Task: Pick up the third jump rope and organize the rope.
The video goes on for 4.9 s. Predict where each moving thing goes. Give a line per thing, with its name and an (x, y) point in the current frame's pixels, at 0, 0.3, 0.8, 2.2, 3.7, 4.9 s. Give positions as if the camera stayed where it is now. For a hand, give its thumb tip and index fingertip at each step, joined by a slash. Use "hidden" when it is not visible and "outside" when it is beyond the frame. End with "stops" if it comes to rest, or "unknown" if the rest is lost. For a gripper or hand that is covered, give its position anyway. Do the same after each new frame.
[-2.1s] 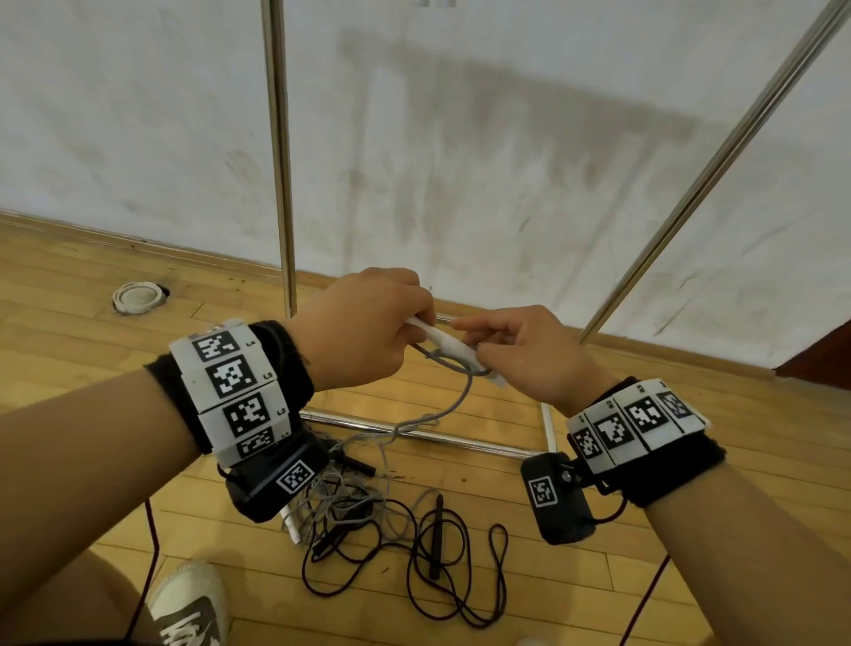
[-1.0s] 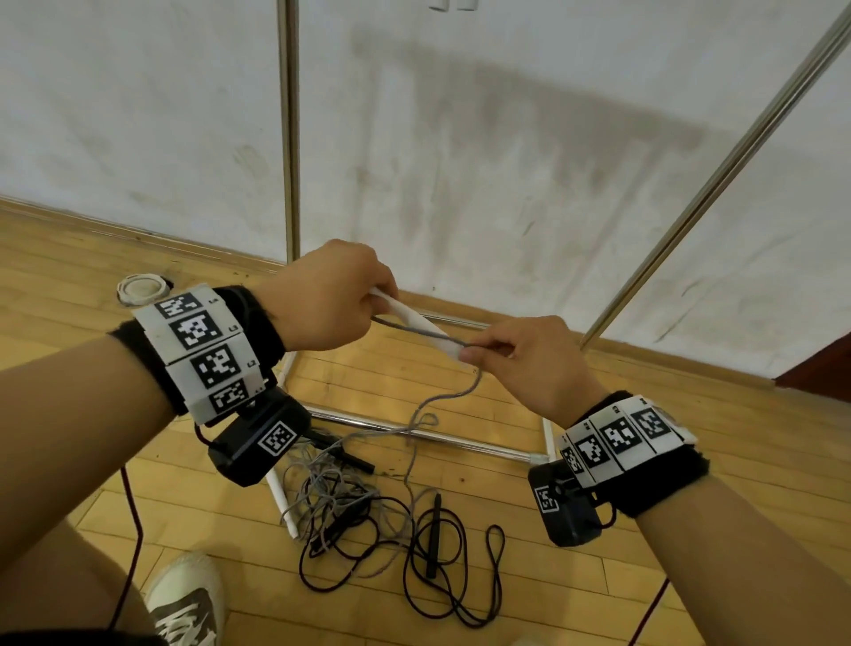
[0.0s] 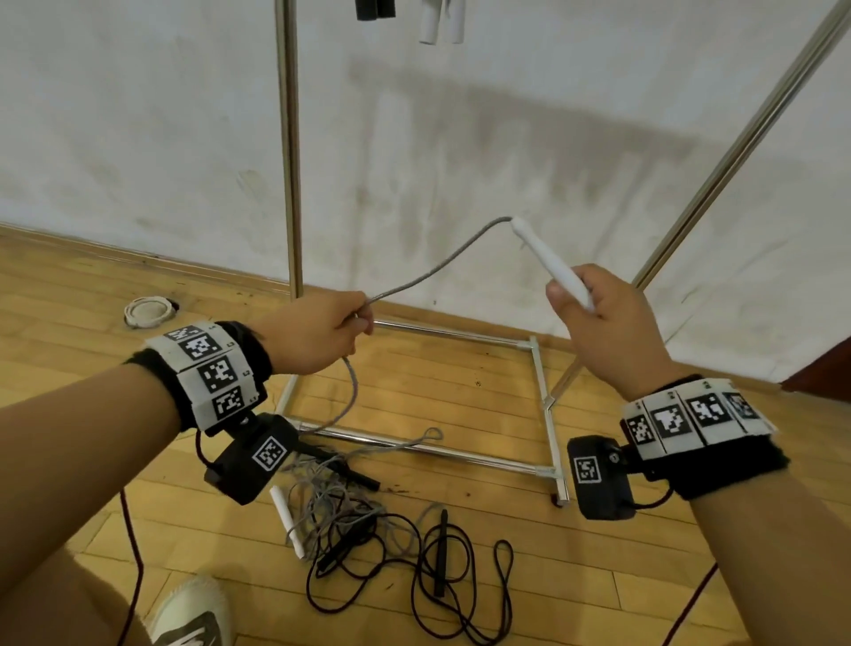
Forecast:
gray jump rope with white handles: (553, 264) (627, 247) (573, 259) (524, 300) (500, 298) (603, 257)
left hand: (362, 318)/(368, 332) (358, 335)/(365, 351) (414, 317)/(410, 338) (444, 325)/(435, 345) (461, 314)/(449, 332) (390, 354)/(383, 378)
right hand: (553, 283)/(554, 290) (617, 265)/(617, 289) (557, 282)/(556, 293) (505, 320)/(500, 310) (484, 317)/(473, 325) (583, 284)/(578, 275)

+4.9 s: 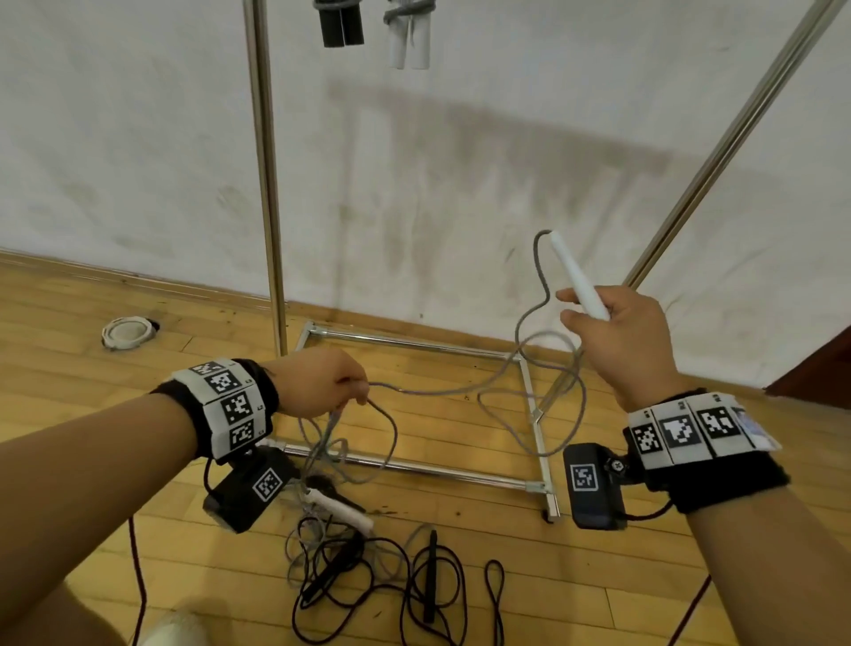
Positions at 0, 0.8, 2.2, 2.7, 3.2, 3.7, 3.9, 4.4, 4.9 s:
gray jump rope with white handles: (580, 278) (442, 301) (440, 338) (486, 290) (540, 310) (423, 341) (423, 341) (516, 279) (559, 288)
left hand: (370, 378)/(363, 403) (407, 382)/(401, 380) (419, 357)/(407, 375) (345, 385)/(356, 388) (346, 352)/(350, 363) (407, 348)/(391, 376) (401, 364)/(389, 372) (338, 369)/(348, 382) (362, 358)/(374, 384)
right hand: (562, 305)/(556, 297) (425, 326)/(433, 349) (426, 358)/(419, 365) (475, 311)/(483, 333) (526, 334)/(526, 338) (412, 362)/(412, 377) (416, 364)/(422, 379) (497, 305)/(500, 310) (540, 309)/(536, 301)

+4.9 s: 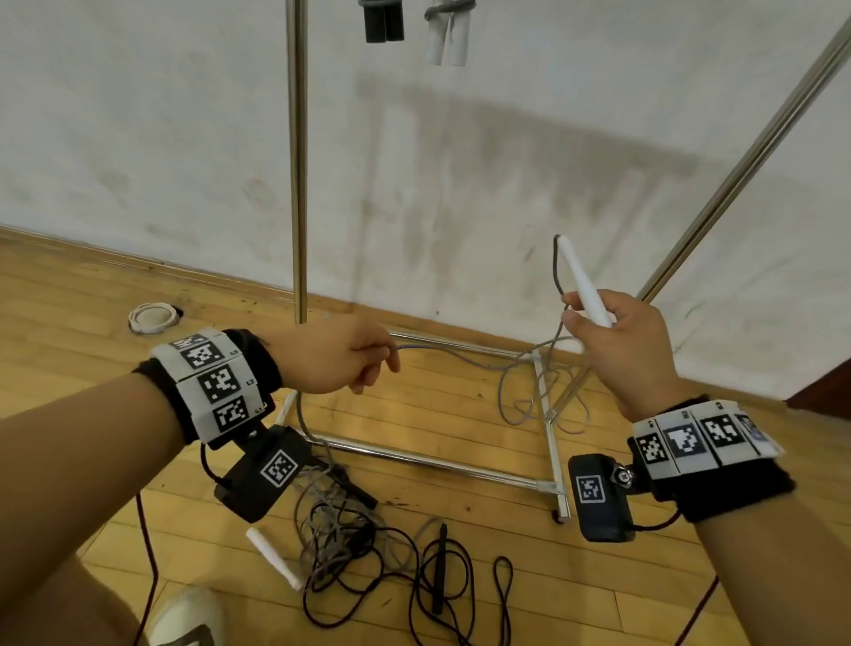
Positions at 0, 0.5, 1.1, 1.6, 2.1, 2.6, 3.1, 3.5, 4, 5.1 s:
gray jump rope with white handles: (586, 285) (485, 303) (600, 251) (462, 328) (537, 255) (567, 274) (466, 316) (551, 265) (466, 315) (431, 337)
left hand: (388, 346)/(399, 372) (433, 324)/(426, 338) (349, 371)/(343, 391) (439, 326)/(435, 354) (364, 383)/(356, 400) (380, 364)/(379, 387) (409, 365)/(404, 370) (356, 379)/(362, 366) (397, 368)/(406, 357) (414, 375)/(396, 394)
right hand: (565, 306)/(561, 297) (471, 326)/(473, 343) (574, 269)/(567, 282) (450, 347)/(442, 343) (511, 268)/(509, 290) (543, 293)/(538, 290) (453, 336)/(461, 353) (530, 283)/(528, 301) (448, 339)/(441, 318) (419, 360)/(416, 358)

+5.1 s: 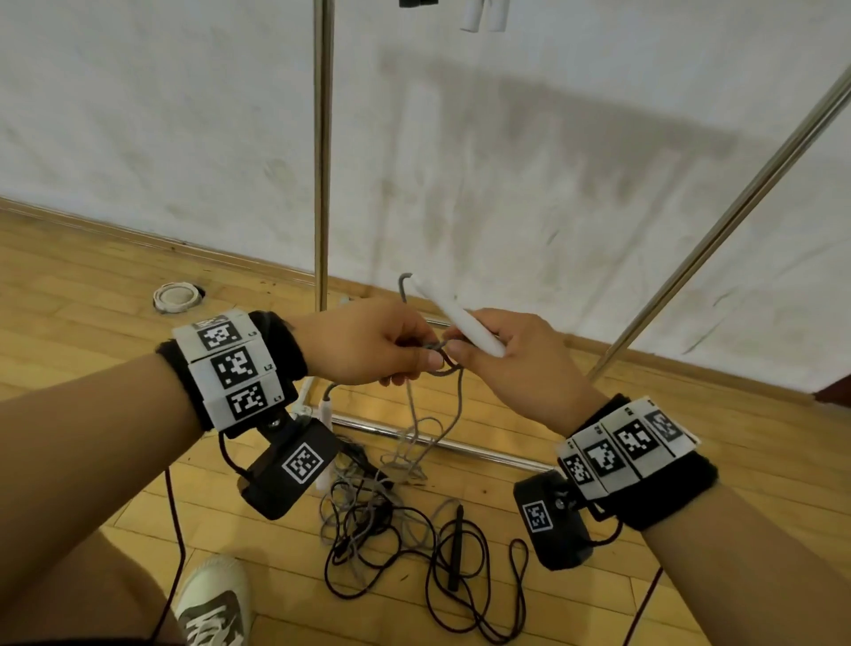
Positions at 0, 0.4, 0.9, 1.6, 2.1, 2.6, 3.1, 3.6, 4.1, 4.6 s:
gray jump rope with white handles: (460, 317) (510, 272) (457, 327) (542, 260) (513, 287) (479, 307) (503, 300) (454, 341) (439, 357) (521, 264)
left hand: (442, 355)/(423, 373) (429, 355)/(425, 378) (433, 339)/(431, 369) (426, 364)/(453, 344) (428, 305)/(421, 318) (449, 299)/(440, 303) (401, 302)/(391, 318) (429, 300)/(423, 309) (454, 328)/(451, 327) (498, 308)/(480, 325)
right hand: (447, 340)/(445, 337) (486, 293)/(489, 307) (452, 345)/(446, 333) (515, 283)/(513, 294) (502, 305)/(502, 322) (439, 342)/(451, 342) (488, 308)/(490, 331) (439, 340)/(446, 333) (427, 369)/(431, 339) (496, 279)/(507, 264)

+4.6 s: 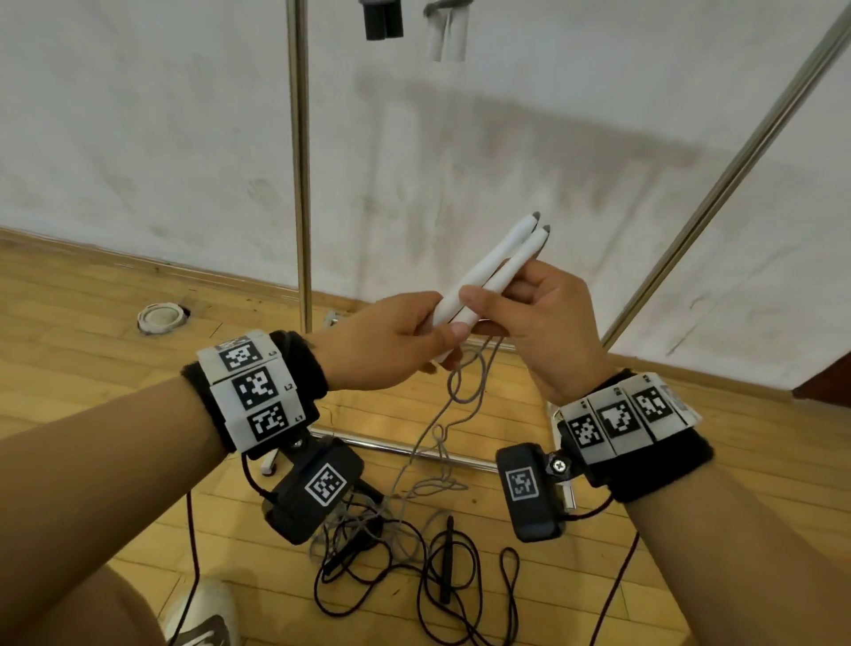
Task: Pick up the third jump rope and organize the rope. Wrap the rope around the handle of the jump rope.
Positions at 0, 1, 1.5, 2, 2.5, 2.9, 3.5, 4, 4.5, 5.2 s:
gray jump rope with white handles: (489, 277) (448, 201) (457, 237) (478, 262) (390, 190) (407, 221) (454, 441) (430, 355) (442, 294) (494, 347)
left hand: (469, 321)/(455, 337) (423, 241)/(433, 259) (438, 273)/(438, 290) (468, 287)/(455, 318) (385, 217)/(385, 250) (395, 239)/(391, 274) (433, 440)/(394, 444) (412, 367)/(386, 385) (416, 319)/(410, 337) (457, 361)/(463, 376)
right hand: (466, 292)/(477, 277) (549, 270)/(531, 279) (466, 309)/(464, 308) (450, 323)/(450, 333) (468, 381)/(468, 376) (492, 363)/(465, 377) (478, 342)/(483, 362) (443, 360)/(439, 368) (447, 367)/(438, 390) (451, 390)/(452, 411)

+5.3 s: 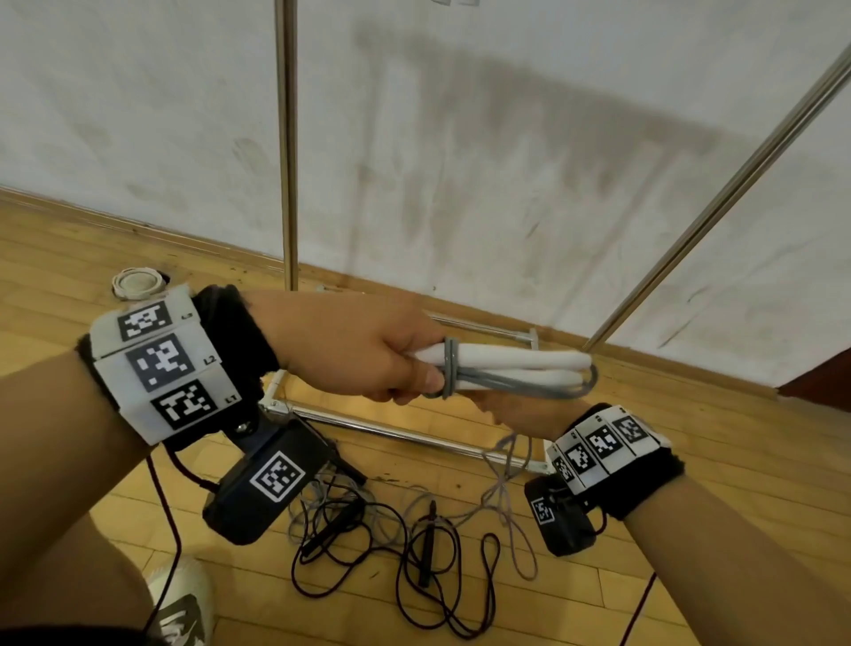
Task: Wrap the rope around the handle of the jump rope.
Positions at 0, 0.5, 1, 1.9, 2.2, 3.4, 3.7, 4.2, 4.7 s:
gray jump rope with white handles: (483, 365) (437, 403) (432, 295) (474, 379) (450, 407) (460, 326) (467, 402) (430, 385) (444, 308)
left hand: (444, 376)/(434, 392) (409, 407)/(387, 413) (405, 316)/(390, 332) (436, 389)/(423, 403) (424, 411)/(400, 419) (429, 340)/(440, 355) (430, 404)/(409, 415) (403, 390)/(388, 402) (416, 324)/(399, 338)
right hand: (460, 389)/(445, 391) (440, 332)/(443, 356) (441, 349)/(421, 334) (459, 397)/(459, 382) (455, 338)/(475, 366) (451, 366)/(436, 375) (464, 382)/(466, 395) (468, 314)/(459, 357) (446, 354)/(444, 351)

